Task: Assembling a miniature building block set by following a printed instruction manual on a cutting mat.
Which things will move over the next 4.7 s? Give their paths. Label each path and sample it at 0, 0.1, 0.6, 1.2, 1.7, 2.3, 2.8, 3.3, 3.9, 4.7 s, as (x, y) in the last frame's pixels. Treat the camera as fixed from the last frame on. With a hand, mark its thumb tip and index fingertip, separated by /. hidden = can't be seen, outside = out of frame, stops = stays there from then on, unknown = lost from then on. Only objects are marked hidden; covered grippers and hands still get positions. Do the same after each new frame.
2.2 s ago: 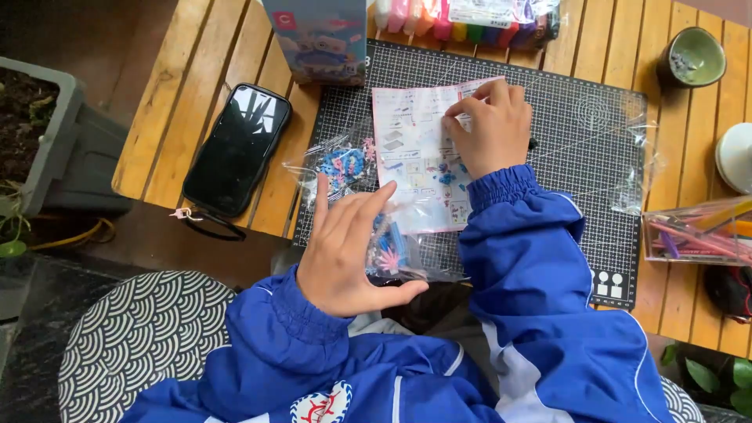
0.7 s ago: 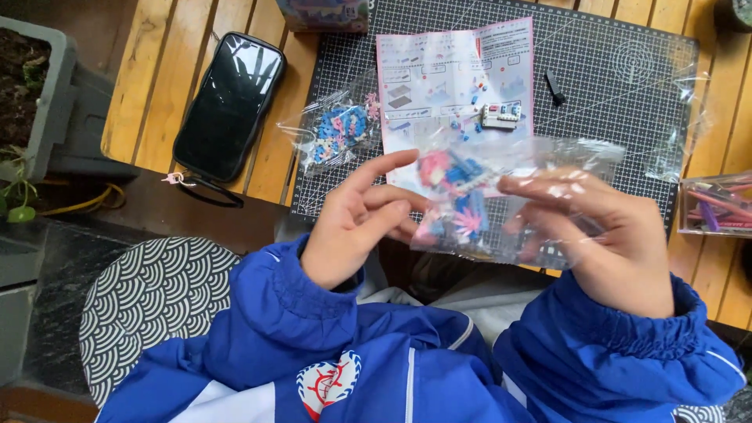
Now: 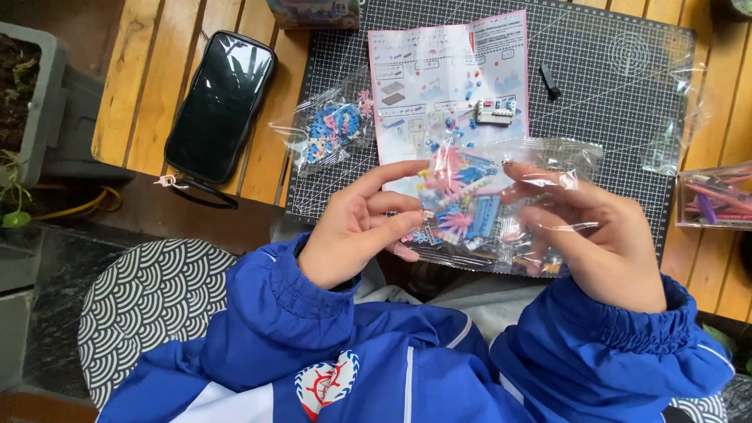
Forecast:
clear bag of larger pink, blue and white blocks: (484, 207) (484, 207) (492, 216) (490, 229) (480, 230) (536, 239) (553, 248) (617, 202) (602, 189) (602, 189)
clear bag of tiny blue and pink blocks: (330, 127) (330, 127) (330, 127) (330, 127) (330, 127) (330, 127) (334, 132) (333, 135) (353, 141) (436, 198)
left hand: (419, 220)/(427, 167) (420, 221)/(426, 168) (423, 229)/(433, 176) (423, 234)/(429, 172) (436, 222)/(420, 167) (354, 177)/(309, 96) (332, 172)/(299, 97) (334, 171)/(293, 98) (352, 182)/(301, 103) (423, 246)/(389, 155)
right hand: (526, 213)/(514, 175) (526, 214)/(514, 174) (534, 226)/(518, 196) (538, 230)/(504, 236) (566, 256)/(553, 190) (567, 236)/(580, 188) (593, 243)/(604, 190) (666, 215)/(698, 186) (654, 215)/(733, 212) (560, 205)/(528, 187)

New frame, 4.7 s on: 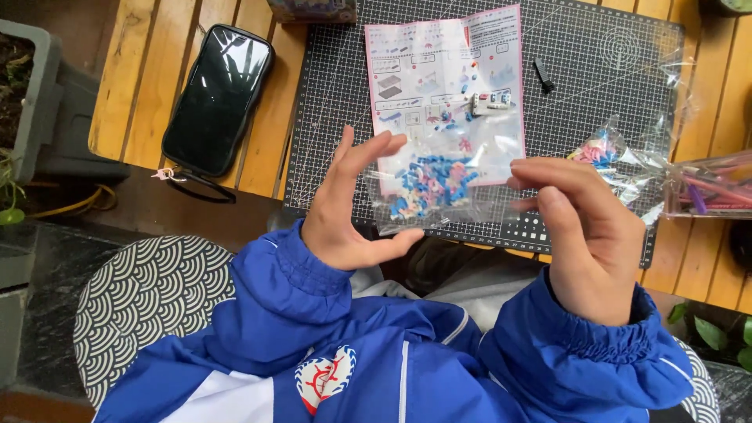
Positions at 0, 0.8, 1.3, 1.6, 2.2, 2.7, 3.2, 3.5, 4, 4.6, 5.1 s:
clear bag of tiny blue and pink blocks: (432, 186) (452, 207) (452, 208) (453, 217) (453, 223) (451, 221) (445, 215) (443, 207) (446, 201) (432, 204) (424, 206)
left hand: (420, 233)/(386, 142) (430, 255)/(406, 151) (433, 229)/(421, 151) (420, 219)/(429, 158) (412, 220)/(434, 156) (415, 211)/(415, 214) (420, 205)/(435, 194) (403, 185)/(422, 183) (412, 180)/(419, 181) (407, 177)/(412, 191) (406, 184)/(414, 184)
right hand: (552, 189)/(521, 173) (524, 207)/(498, 189) (523, 211)/(497, 212) (532, 216)/(494, 239) (531, 221)/(487, 236) (494, 221)/(464, 207) (462, 216)/(448, 202) (477, 203)/(451, 211) (478, 192)/(455, 179) (444, 212)/(440, 193) (442, 206)/(440, 187)

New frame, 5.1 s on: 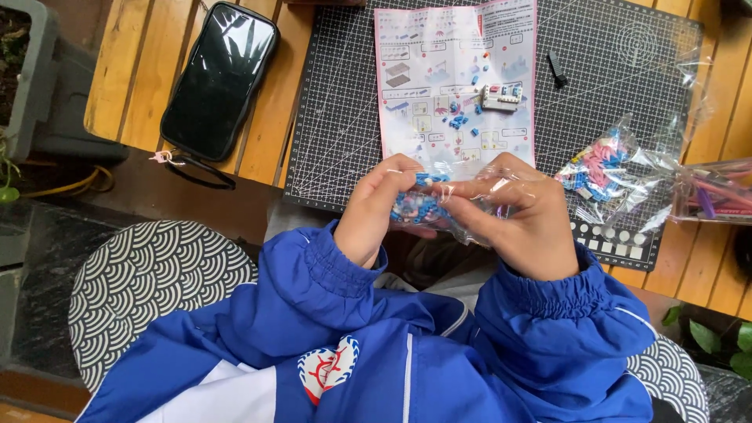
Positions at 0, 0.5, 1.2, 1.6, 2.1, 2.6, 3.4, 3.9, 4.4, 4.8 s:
clear bag of tiny blue and pink blocks: (430, 202) (435, 199) (434, 186) (409, 155) (412, 129) (403, 112) (399, 127) (386, 118) (414, 144) (451, 197)
tiny blue brick: hidden hidden hidden hidden hidden hidden (439, 97) (474, 105) hidden hidden
left hand: (413, 178)/(420, 178) (423, 179)/(428, 190) (416, 176)/(426, 177) (383, 146)/(392, 146) (387, 125)/(388, 135) (374, 108)/(385, 119) (364, 102)/(373, 113) (353, 97)/(371, 108) (381, 166)/(383, 129) (414, 224)/(421, 177)
right hand: (449, 202)/(449, 183) (449, 192)/(453, 177) (435, 181)/(444, 167) (404, 142)/(415, 133) (407, 114)/(416, 110) (419, 96)/(423, 95) (449, 96)/(453, 87) (482, 107)/(485, 104) (460, 171)/(472, 128) (518, 182)/(505, 185)

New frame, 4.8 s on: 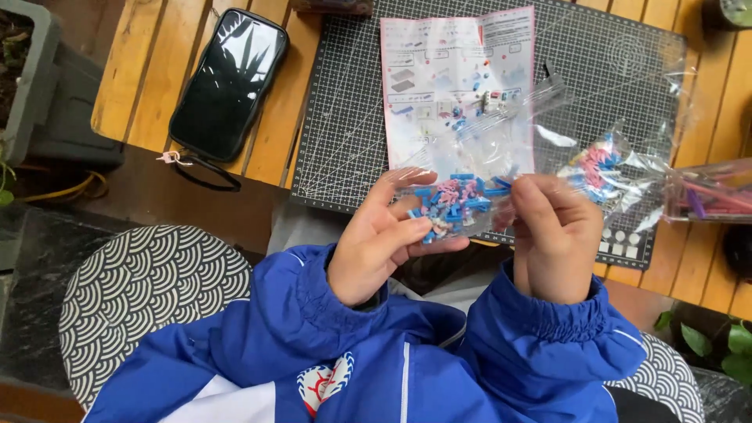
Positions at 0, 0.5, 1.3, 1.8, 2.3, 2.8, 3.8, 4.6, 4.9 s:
clear bag of larger pink, blue and white blocks: (603, 168) (603, 168) (603, 168) (603, 168) (603, 168) (603, 168) (602, 205) (574, 264) (563, 254)
clear bag of tiny blue and pink blocks: (461, 197) (469, 206) (495, 233) (494, 228) (447, 199) (332, 130) (351, 126) stops
left hand: (426, 222)/(431, 177) (427, 234)/(437, 193) (456, 267)/(472, 271) (424, 250)/(419, 246) (441, 222)/(442, 176) (321, 124)/(302, 75) (447, 198)/(445, 149) (504, 242)/(501, 223) (487, 233)/(489, 184)
right hand: (524, 182)/(511, 186) (547, 187)/(510, 183) (597, 241)/(547, 153) (596, 231)/(554, 150) (480, 269)/(477, 178) (601, 214)/(648, 224) (682, 247)/(693, 251) (661, 265)/(645, 292) (655, 276)/(645, 273)

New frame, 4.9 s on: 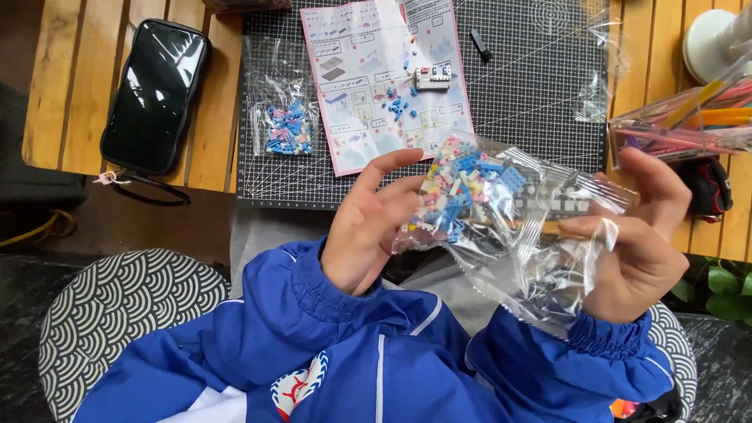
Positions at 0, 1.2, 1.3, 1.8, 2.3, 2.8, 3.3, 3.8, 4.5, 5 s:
clear bag of larger pink, blue and white blocks: (493, 211) (477, 216) (478, 217) (478, 216) (473, 212) (474, 214) (446, 189) (419, 119) (421, 104) (419, 130)
left hand: (418, 202)/(420, 155) (417, 218)/(421, 163) (415, 220)/(419, 164) (435, 253)/(426, 158) (429, 240)/(414, 152) (432, 247)/(430, 174) (401, 224)/(396, 158) (390, 172)/(378, 114) (398, 143)/(386, 99) (405, 166)/(396, 141)
right hand: (577, 218)/(570, 217) (524, 233)/(508, 236) (531, 233)/(517, 222) (530, 230)/(510, 209) (508, 250)/(502, 254) (475, 226)/(503, 229) (441, 234)/(480, 225) (420, 164)/(432, 155) (421, 142)/(422, 132) (420, 164)/(421, 154)

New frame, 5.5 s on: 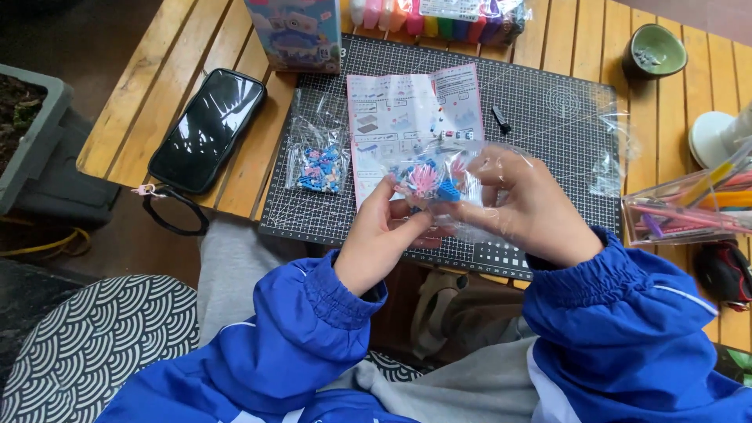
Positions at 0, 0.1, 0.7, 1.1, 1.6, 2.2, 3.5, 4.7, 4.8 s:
clear bag of larger pink, blue and white blocks: (444, 182) (447, 183) (419, 198) (324, 161) (464, 189) (571, 184) stops
tiny blue brick: hidden hidden (479, 185) (451, 146) hidden hidden hidden hidden hidden
left hand: (431, 211)/(428, 184) (441, 215)/(429, 170) (416, 225)/(407, 194) (336, 202)/(324, 175) (473, 219)/(475, 187) (438, 170)/(450, 149) (403, 201)/(406, 114) (382, 205)/(416, 117) (382, 204)/(416, 117)
right hand: (446, 210)/(449, 186) (450, 208)/(449, 177) (483, 188)/(475, 183) (466, 149)/(460, 139) (467, 215)/(480, 171) (596, 202)/(606, 201) (454, 143)/(454, 107) (449, 112)/(442, 109) (446, 110)/(442, 112)

